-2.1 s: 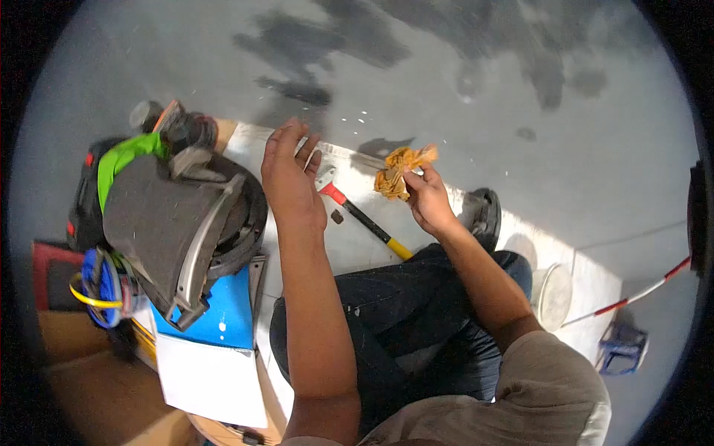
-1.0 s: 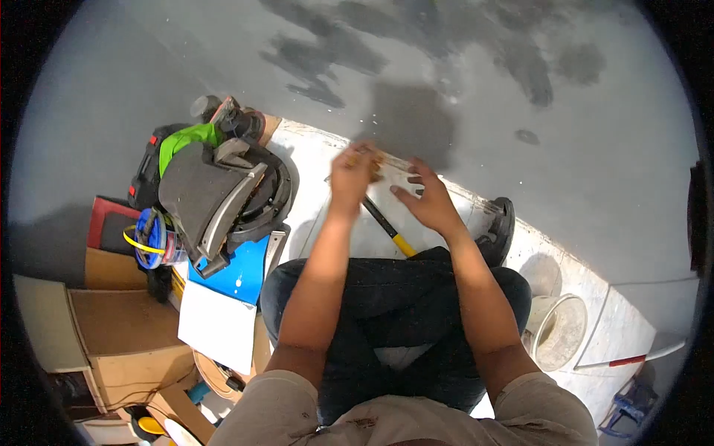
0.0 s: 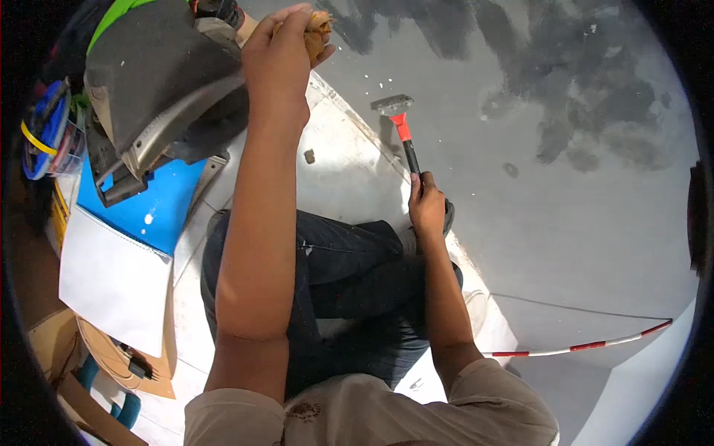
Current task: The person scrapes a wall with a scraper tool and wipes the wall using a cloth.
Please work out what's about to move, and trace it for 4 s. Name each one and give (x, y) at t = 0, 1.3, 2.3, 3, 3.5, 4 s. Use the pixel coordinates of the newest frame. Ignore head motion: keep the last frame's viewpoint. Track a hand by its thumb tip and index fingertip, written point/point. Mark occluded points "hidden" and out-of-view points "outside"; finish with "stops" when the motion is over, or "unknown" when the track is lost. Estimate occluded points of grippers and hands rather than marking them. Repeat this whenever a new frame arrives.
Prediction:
scraper with red, black and yellow handle: (411, 156) (395, 140) (403, 131) (404, 124) stops
right hand: (414, 176)/(419, 185) (398, 158)/(405, 168) (406, 148)/(413, 156) (404, 140)/(413, 149) stops

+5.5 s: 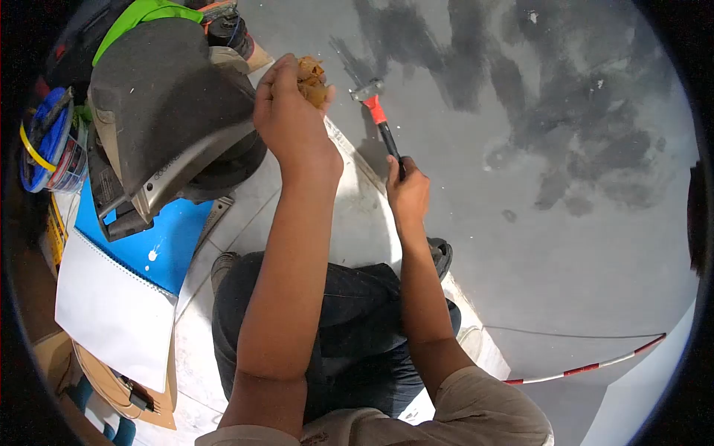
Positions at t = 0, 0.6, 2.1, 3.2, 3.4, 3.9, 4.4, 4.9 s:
orange cloth: (311, 81) (308, 83) (324, 92) (365, 112) (354, 106) (367, 110) (344, 109) (360, 130)
scraper with red, black and yellow handle: (388, 139) (388, 135) (384, 80) (336, 82) (346, 85) (337, 81) (386, 197) (406, 192)
left hand: (288, 62)/(289, 54) (286, 65)/(292, 57) (302, 71)/(301, 64) (351, 94)/(353, 89) (336, 89)/(340, 86) (351, 94)/(353, 87) (331, 89)/(337, 86) (357, 108)/(358, 108)
right hand: (390, 156)/(397, 168) (395, 157)/(403, 167) (381, 121)/(390, 120) (354, 117)/(344, 125) (356, 123)/(349, 131) (351, 113)/(343, 119) (395, 236)/(397, 231) (406, 225)/(408, 223)

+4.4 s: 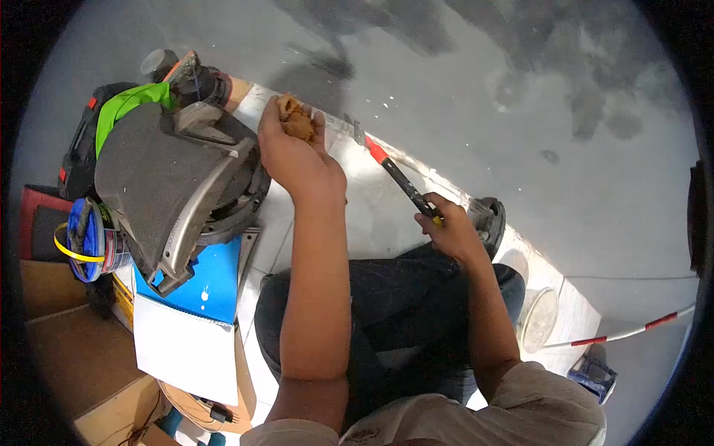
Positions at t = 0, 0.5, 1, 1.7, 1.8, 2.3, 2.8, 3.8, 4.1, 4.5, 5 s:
orange cloth: (295, 118) (328, 127) (360, 152) (352, 171) (367, 176) (410, 206) (383, 193) (377, 188) (388, 195) (390, 203) (386, 209)
scraper with red, black and yellow handle: (399, 178) (424, 164) (446, 163) (420, 201) (420, 203) (485, 222) (574, 231) (591, 240) (592, 289) (622, 317) (621, 291)
left hand: (269, 108)/(278, 100) (310, 109)/(316, 106) (357, 133)/(361, 133) (349, 155)/(355, 161) (367, 157)/(369, 161) (413, 191)/(410, 175) (379, 178)/(379, 168) (375, 169)/(376, 167) (388, 177)/(388, 174) (390, 188)/(393, 196) (389, 191)/(392, 199)
right hand: (420, 218)/(423, 211) (433, 201)/(437, 196) (452, 188)/(451, 186) (424, 219)/(418, 215) (424, 221)/(417, 216) (490, 238)/(491, 226) (588, 249)/(590, 244) (596, 263)/(599, 261) (589, 320)/(591, 314) (608, 332)/(604, 326) (617, 290)/(612, 290)

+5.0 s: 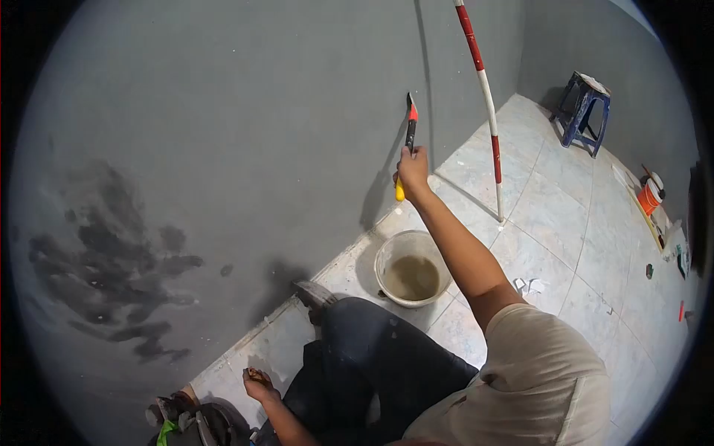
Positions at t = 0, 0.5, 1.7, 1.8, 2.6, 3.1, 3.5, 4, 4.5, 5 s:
scraper with red, black and yellow handle: (411, 136) (423, 121) (458, 92) (460, 95) (457, 121) (463, 119) (443, 167) (444, 162) (450, 155) (450, 157)
right hand: (404, 146)/(408, 151) (415, 129)/(415, 134) (454, 96)/(453, 103) (456, 99)/(454, 106) (454, 124)/(454, 124) (462, 125)/(460, 126) (439, 176)/(440, 175) (441, 168)/(442, 167) (449, 162)/(446, 161) (452, 163)/(447, 163)

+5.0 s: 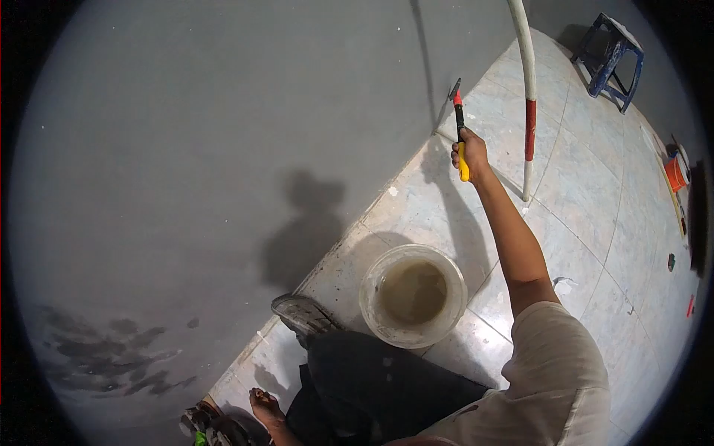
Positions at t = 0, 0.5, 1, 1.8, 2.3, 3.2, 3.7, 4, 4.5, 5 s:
orange cloth: (260, 396) (261, 395) (259, 393) (254, 386) (254, 386) (235, 417) (234, 423) (236, 420) (240, 421) (241, 425)
scraper with red, black and yellow handle: (460, 118) (457, 121) (424, 203) (188, 415) (168, 397) (200, 430) outside hidden hidden (211, 445)
left hand: (249, 391)/(254, 391) (249, 390)/(254, 390) (248, 390)/(253, 388) (246, 384)/(247, 380) (246, 383)/(247, 378) (223, 420)/(225, 415) (224, 425)/(226, 420) (227, 422)/(229, 418) (229, 422)/(232, 419) (228, 428)/(232, 424)
right hand: (462, 129)/(455, 127) (457, 131)/(455, 128) (447, 205)/(447, 208) (247, 376)/(258, 341) (215, 329)/(235, 297) (242, 401)/(225, 388) (200, 386)/(213, 382) (142, 332)/(163, 335) unknown

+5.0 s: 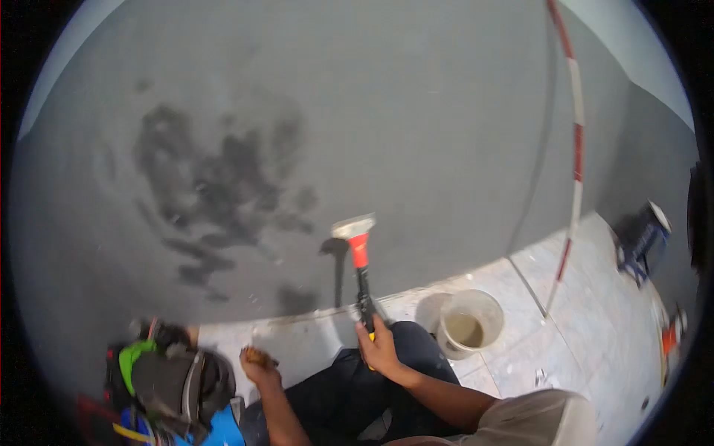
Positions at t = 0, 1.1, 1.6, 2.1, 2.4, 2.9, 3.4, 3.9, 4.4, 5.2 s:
orange cloth: (257, 357) (254, 338) (273, 329) (308, 331) (309, 329) (305, 332) (294, 331) (294, 352) (276, 333) (256, 325)
scraper with red, black and yellow handle: (364, 292) (297, 354) (275, 360) stops
left hand: (240, 350)/(249, 350) (239, 332)/(253, 335) (274, 337)/(265, 321) (305, 338)/(294, 323) (299, 340)/(295, 328) (265, 338)/(258, 334) (300, 335)/(299, 328) (264, 335)/(266, 328) (259, 333)/(273, 328) (244, 336)/(224, 318)
right hand: (358, 323)/(363, 322) (314, 357)/(314, 350) (299, 331)/(298, 330) (310, 330)/(305, 328) (309, 326)/(311, 326) (329, 303)/(325, 303) (282, 319)/(281, 313) (277, 335)/(281, 326) (267, 314)/(266, 307) (269, 310)/(261, 293)

